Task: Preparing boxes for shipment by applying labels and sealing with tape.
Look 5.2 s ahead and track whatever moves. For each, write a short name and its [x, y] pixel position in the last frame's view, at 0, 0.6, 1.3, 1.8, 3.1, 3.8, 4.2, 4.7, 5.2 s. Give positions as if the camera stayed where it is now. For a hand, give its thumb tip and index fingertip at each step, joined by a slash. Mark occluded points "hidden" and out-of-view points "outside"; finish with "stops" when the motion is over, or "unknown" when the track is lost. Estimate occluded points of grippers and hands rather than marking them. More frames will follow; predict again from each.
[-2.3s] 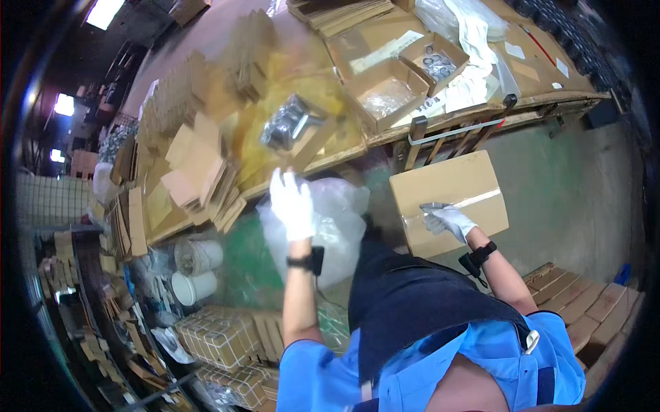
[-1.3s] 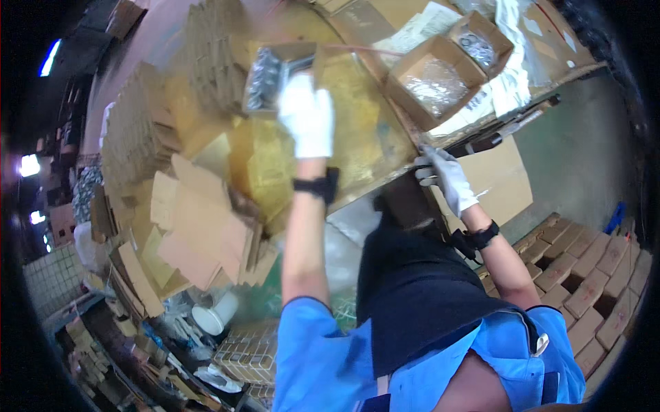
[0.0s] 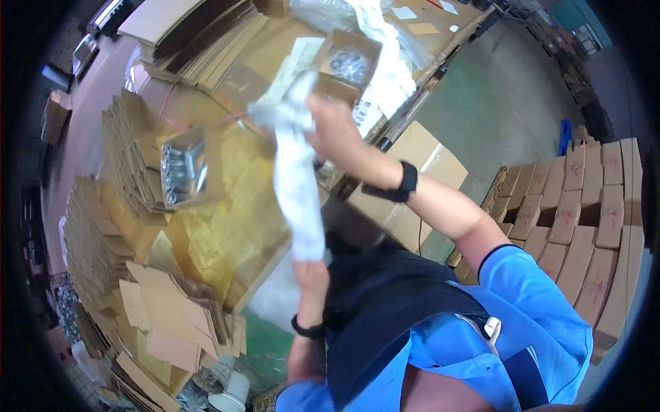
yellowish translucent plastic table cover: [232, 206] [232, 206] [232, 206] [227, 267] [181, 280] [181, 279] [178, 274] [173, 272] [211, 269]
white work gloves: [293, 154] [295, 88] [295, 88] [295, 88] [295, 88] [295, 88] [295, 88] [295, 88] hidden
left hand: [318, 239]/[308, 217] [252, 347]/[252, 341] [269, 341]/[264, 339] [234, 336]/[233, 331] [198, 328]/[194, 324] [185, 345]/[177, 332] [177, 340]/[173, 337] [181, 338]/[177, 330] [234, 309]/[227, 308]
right hand: [297, 124]/[303, 112] [338, 184]/[338, 172] [300, 198]/[298, 201] [259, 202]/[255, 213] [214, 183]/[198, 196] [206, 179]/[194, 183] [208, 179]/[196, 184] [208, 175]/[194, 185] [213, 152]/[200, 159]

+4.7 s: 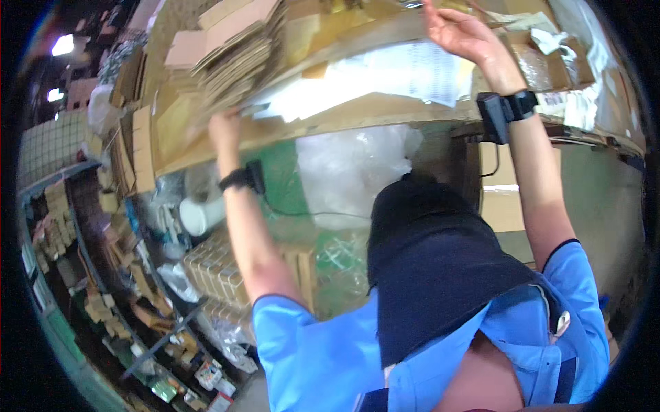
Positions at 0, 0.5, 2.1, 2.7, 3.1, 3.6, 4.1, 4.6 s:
yellowish translucent plastic table cover: [335, 31] [370, 63] [382, 10] [388, 42] [385, 19] [381, 15] [375, 20] [370, 18]
white printed paper sheets: [376, 74] [376, 74] [418, 46] [439, 68] [426, 42] [424, 38] [417, 38] [417, 34]
yellow label sheet: hidden hidden hidden [520, 61] [520, 61] [501, 48] [487, 33] [480, 30]
left hand: [234, 116]/[237, 108] [316, 130]/[308, 126] [380, 51]/[354, 52] [404, 86]/[404, 74] [409, 44]/[391, 47] [404, 44]/[387, 51] stops
right hand: [435, 8]/[417, 2] outside [443, 88]/[450, 80] [470, 84]/[469, 77] [445, 81]/[440, 74] [446, 64]/[443, 59] [430, 38]/[426, 39] [420, 66]/[429, 51]

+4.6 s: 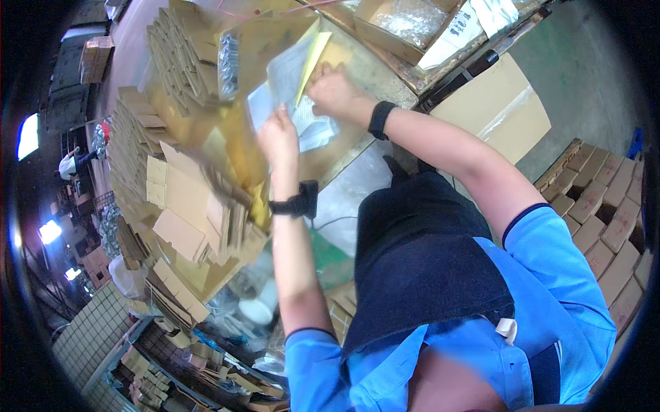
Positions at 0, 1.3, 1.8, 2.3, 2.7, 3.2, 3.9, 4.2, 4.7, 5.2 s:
yellowish translucent plastic table cover: [242, 113] [266, 114] [306, 106] stops
white printed paper sheets: [289, 88] [318, 82] hidden hidden hidden hidden hidden hidden hidden hidden
yellow label sheet: [312, 62] [406, 99] [466, 147] [577, 175] [631, 195] [636, 170] hidden hidden hidden hidden
left hand: [282, 105]/[283, 116] [312, 117]/[302, 120] [407, 139]/[412, 135] [493, 150]/[492, 153] [576, 179]/[581, 158] [594, 164]/[604, 162] [593, 68]/[599, 58] [575, 63]/[574, 45] [538, 20]/[530, 1] [519, 8]/[505, 6]
right hand: [321, 101]/[318, 80] [399, 101]/[394, 90] [445, 145]/[440, 139] [520, 152]/[512, 152] [587, 174]/[582, 170] [601, 162]/[598, 161] [600, 59]/[598, 63] [577, 11]/[573, 14] unknown

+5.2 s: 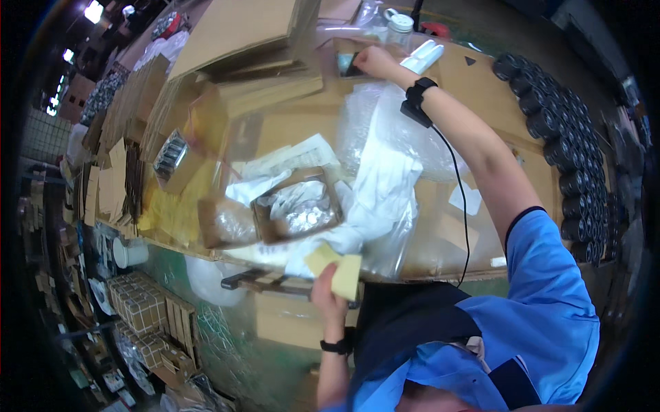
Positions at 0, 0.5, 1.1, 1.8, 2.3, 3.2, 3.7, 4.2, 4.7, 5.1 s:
yellow label sheet: [335, 270] [343, 280] [351, 270] [253, 264] [239, 240] [277, 229] [324, 247] [324, 245] [425, 299] [444, 277]
ballpoint pen: hidden hidden [348, 35] [327, 237] [321, 183] [377, 251] [326, 205] [332, 205] [489, 256] [476, 258]
small cardboard box of clear plastic bags: [229, 224] [229, 224] [229, 224] [229, 224] [224, 211] [194, 216] stops
small cardboard box of metal rings: [298, 208] [298, 208] [298, 208] [298, 208] [303, 156] stops
left hand: [340, 278]/[334, 266] [346, 283]/[338, 271] [344, 284]/[341, 268] [252, 280]/[245, 261] [219, 238]/[222, 232] [263, 233]/[262, 212] [317, 258]/[316, 246] [312, 259]/[316, 236] [411, 299]/[422, 284] [433, 279]/[446, 265]
right hand: [355, 62]/[357, 62] [347, 60]/[352, 64] [344, 34]/[345, 46] [320, 231]/[316, 229] [317, 180]/[317, 178] [355, 252]/[351, 248] [305, 201]/[312, 214] [313, 197]/[314, 209] [480, 234]/[473, 247] [464, 242]/[463, 253]

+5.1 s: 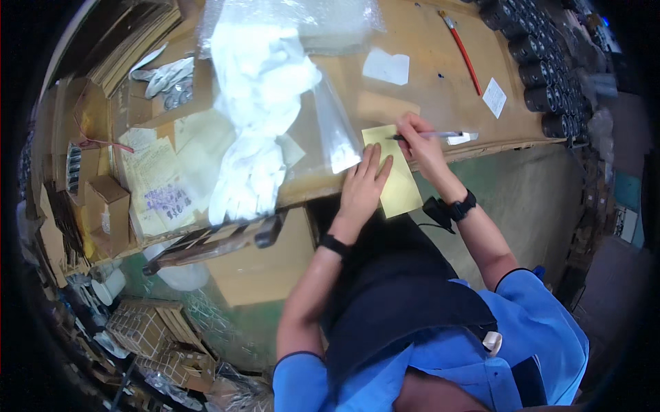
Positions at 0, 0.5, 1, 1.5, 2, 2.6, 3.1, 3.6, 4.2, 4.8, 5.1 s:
ballpoint pen: [425, 135] [402, 127] [404, 126] [406, 128] [405, 127] [409, 126] [410, 133] [410, 136] [413, 137] stops
right hand: [400, 117]/[406, 133] [369, 120]/[383, 129] [373, 119]/[384, 127] [375, 117]/[384, 125] [378, 116]/[386, 124] [381, 114]/[389, 124] [381, 122]/[392, 135] [379, 126]/[393, 137] [383, 126]/[393, 135] [386, 123]/[395, 134] [388, 121]/[397, 134]

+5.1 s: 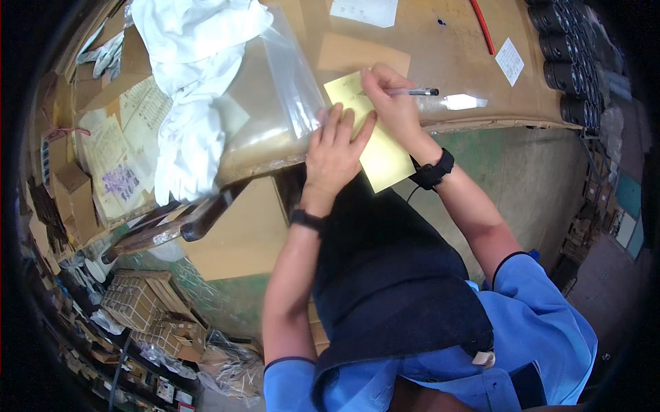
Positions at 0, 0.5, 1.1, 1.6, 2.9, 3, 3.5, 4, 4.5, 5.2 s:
yellow label sheet: [371, 132] [370, 130] [372, 127] [369, 122] [372, 119] [373, 120] [372, 120] [367, 123] [368, 122] [365, 110]
ballpoint pen: [402, 92] [403, 94] [415, 86] [403, 97] [412, 96] [411, 97] [412, 99] [407, 103] [408, 105] [407, 97]
left hand: [354, 141]/[373, 114] [353, 140]/[372, 114] [357, 141]/[373, 112] [361, 142]/[364, 121] [366, 139]/[368, 119] [366, 139]/[368, 118] [365, 140]/[367, 119] [362, 141]/[363, 120] [357, 139]/[363, 121] [370, 149]/[363, 112]
right hand: [365, 74]/[377, 92] [365, 74]/[376, 90] [372, 69]/[386, 88] [358, 86]/[374, 98] [372, 81]/[393, 98] [375, 80]/[394, 98] [375, 81]/[393, 98] [371, 86]/[382, 98] [375, 82]/[388, 99] [365, 80]/[381, 100]

